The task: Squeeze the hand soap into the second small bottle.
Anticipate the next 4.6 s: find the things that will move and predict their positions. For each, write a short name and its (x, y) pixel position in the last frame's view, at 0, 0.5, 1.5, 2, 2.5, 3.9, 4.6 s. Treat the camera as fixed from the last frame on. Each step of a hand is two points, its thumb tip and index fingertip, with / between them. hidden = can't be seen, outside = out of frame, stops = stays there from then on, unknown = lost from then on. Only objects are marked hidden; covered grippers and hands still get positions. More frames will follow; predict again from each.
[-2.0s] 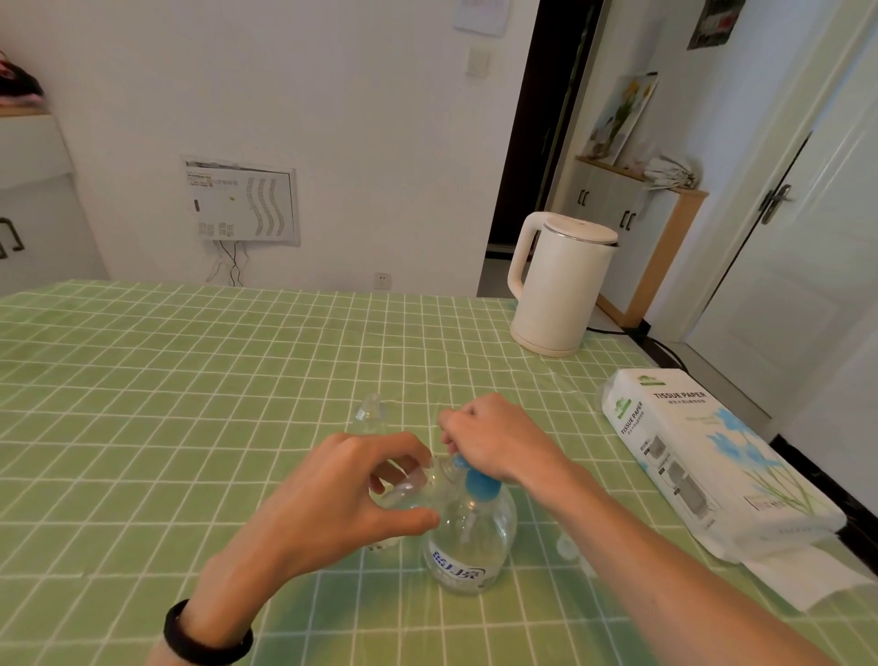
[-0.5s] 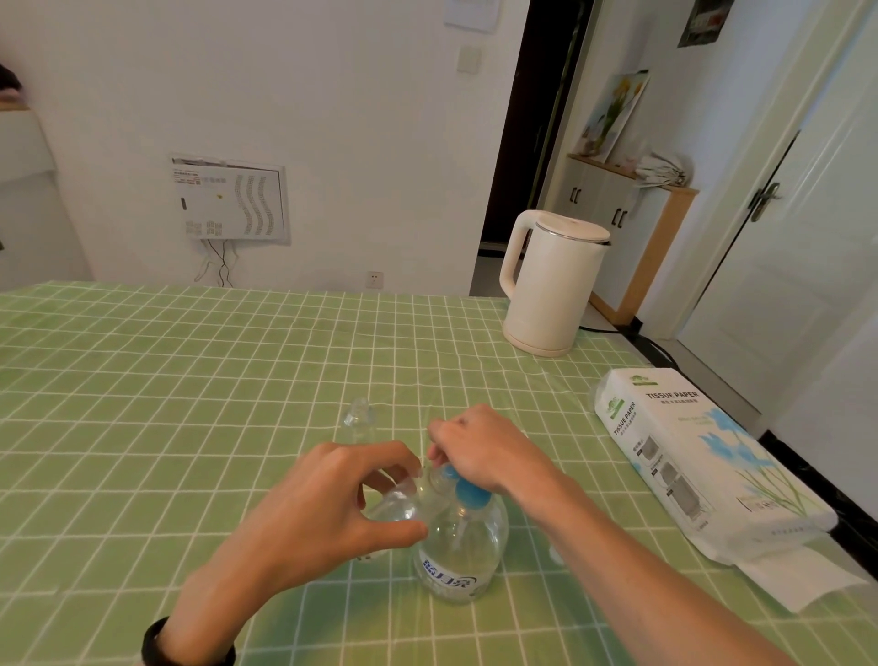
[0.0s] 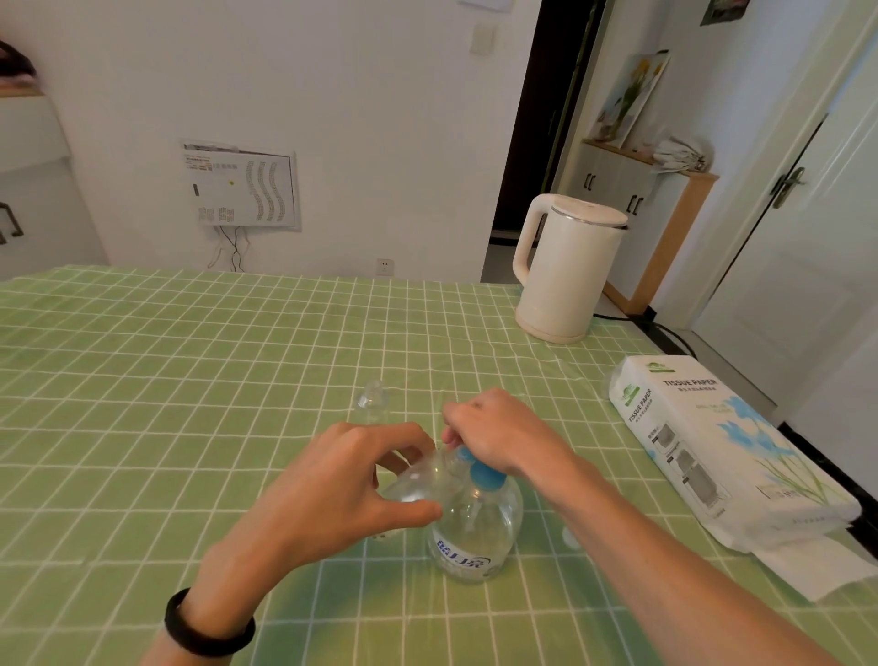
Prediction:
right hand: (447, 409)/(450, 439) (449, 410)/(447, 440) (449, 400)/(468, 435) (448, 403)/(459, 440) (449, 407)/(453, 435) (447, 409)/(440, 440) (449, 414)/(449, 440)

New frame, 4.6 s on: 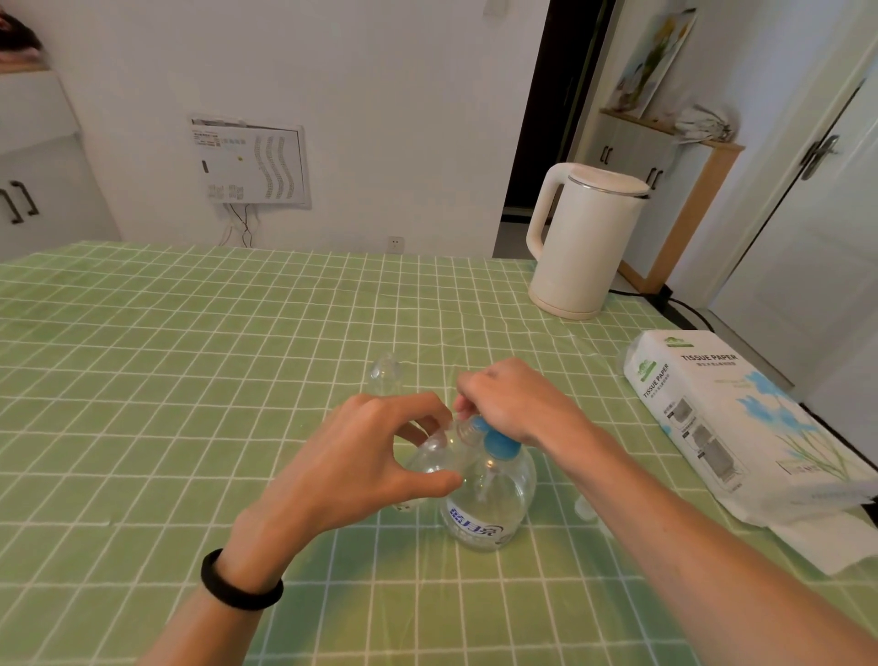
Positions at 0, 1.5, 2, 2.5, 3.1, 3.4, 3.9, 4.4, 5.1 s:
left hand: (464, 482)/(454, 438) (461, 477)/(453, 436) (465, 471)/(458, 429) (460, 469)/(460, 415) stops
right hand: (462, 386)/(462, 412) (464, 375)/(468, 409) (461, 368)/(466, 403) (463, 370)/(464, 402) (464, 371)/(465, 403) (464, 381)/(464, 410) stops

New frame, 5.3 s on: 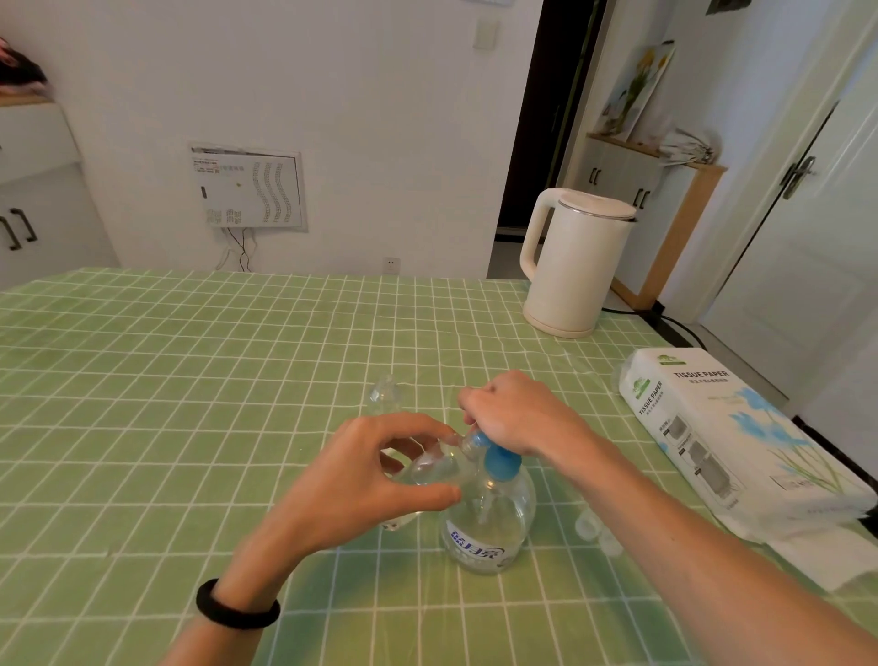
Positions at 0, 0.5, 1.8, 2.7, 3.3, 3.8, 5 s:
right hand: (463, 397)/(470, 430) (461, 398)/(466, 427) (462, 397)/(465, 426) (462, 402)/(463, 434) (458, 407)/(461, 430) (452, 390)/(445, 418) (454, 381)/(460, 404)

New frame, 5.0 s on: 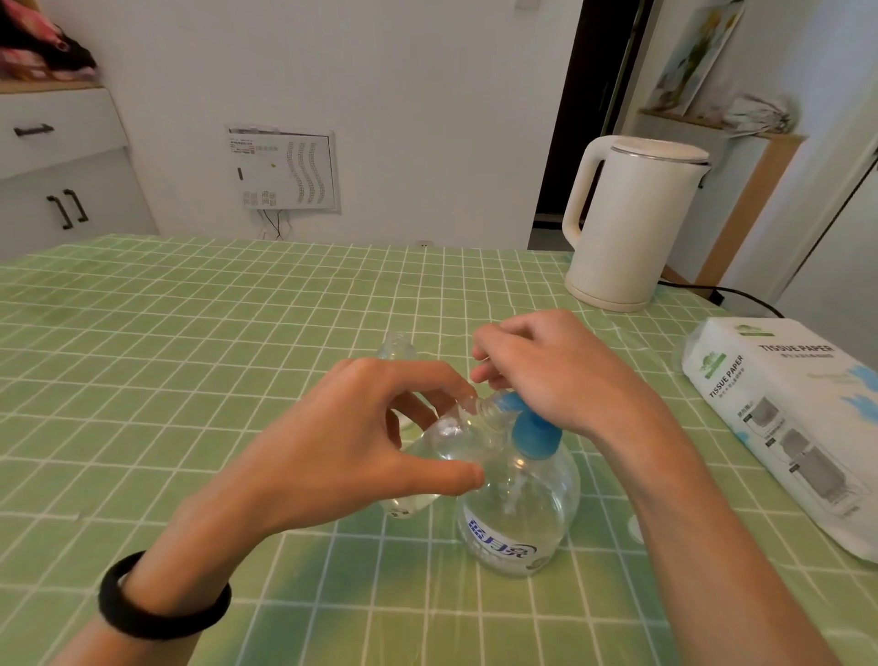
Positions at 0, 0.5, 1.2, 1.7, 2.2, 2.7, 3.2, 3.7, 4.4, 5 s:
right hand: (477, 336)/(485, 368) (476, 341)/(483, 369) (477, 339)/(482, 368) (480, 349)/(470, 385) (471, 356)/(465, 393) (471, 354)/(458, 387) (469, 351)/(461, 387) (470, 341)/(463, 381) (467, 359)/(456, 392) (469, 353)/(456, 392)

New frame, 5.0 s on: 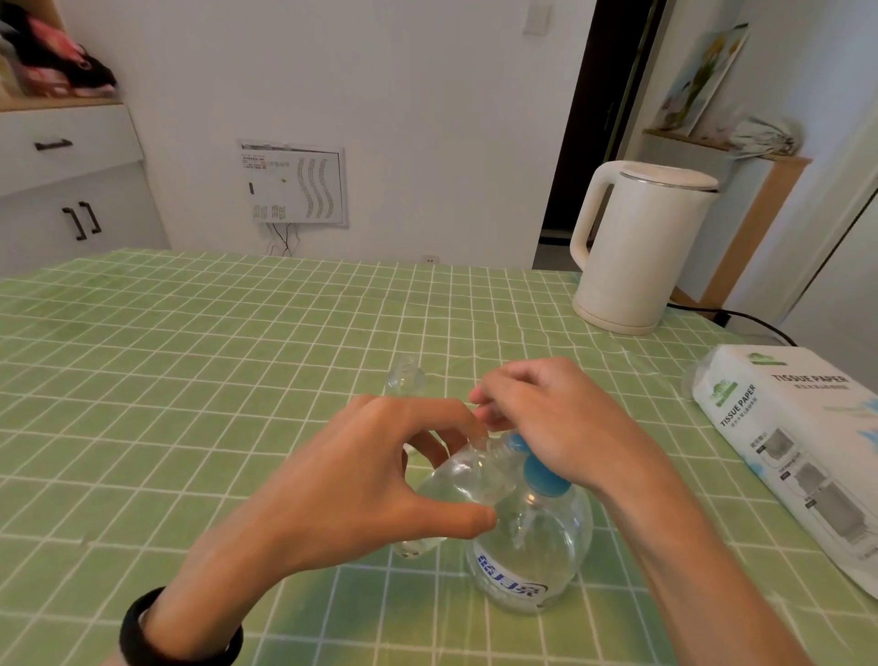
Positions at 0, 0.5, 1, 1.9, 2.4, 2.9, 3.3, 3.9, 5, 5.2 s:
right hand: (480, 382)/(466, 421) (475, 386)/(464, 427) (471, 390)/(461, 429) (476, 383)/(464, 420) (478, 376)/(471, 415) (479, 373)/(466, 407) (475, 378)/(462, 410) (579, 389)/(496, 444) (557, 397)/(541, 497) (555, 410)/(550, 501)

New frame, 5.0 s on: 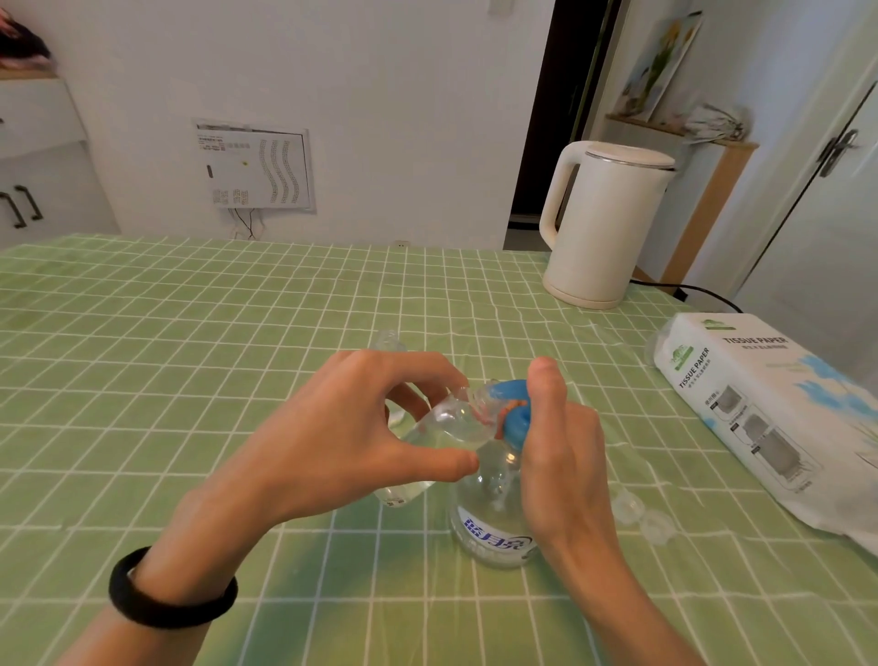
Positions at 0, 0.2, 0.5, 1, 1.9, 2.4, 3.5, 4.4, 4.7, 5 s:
right hand: (534, 354)/(521, 451) (532, 367)/(530, 452) (536, 360)/(519, 456) (534, 365)/(536, 451) (527, 379)/(526, 467) (530, 381)/(537, 461) (530, 370)/(535, 465) (537, 373)/(527, 460) (537, 363)/(538, 461) (534, 381)/(540, 458)

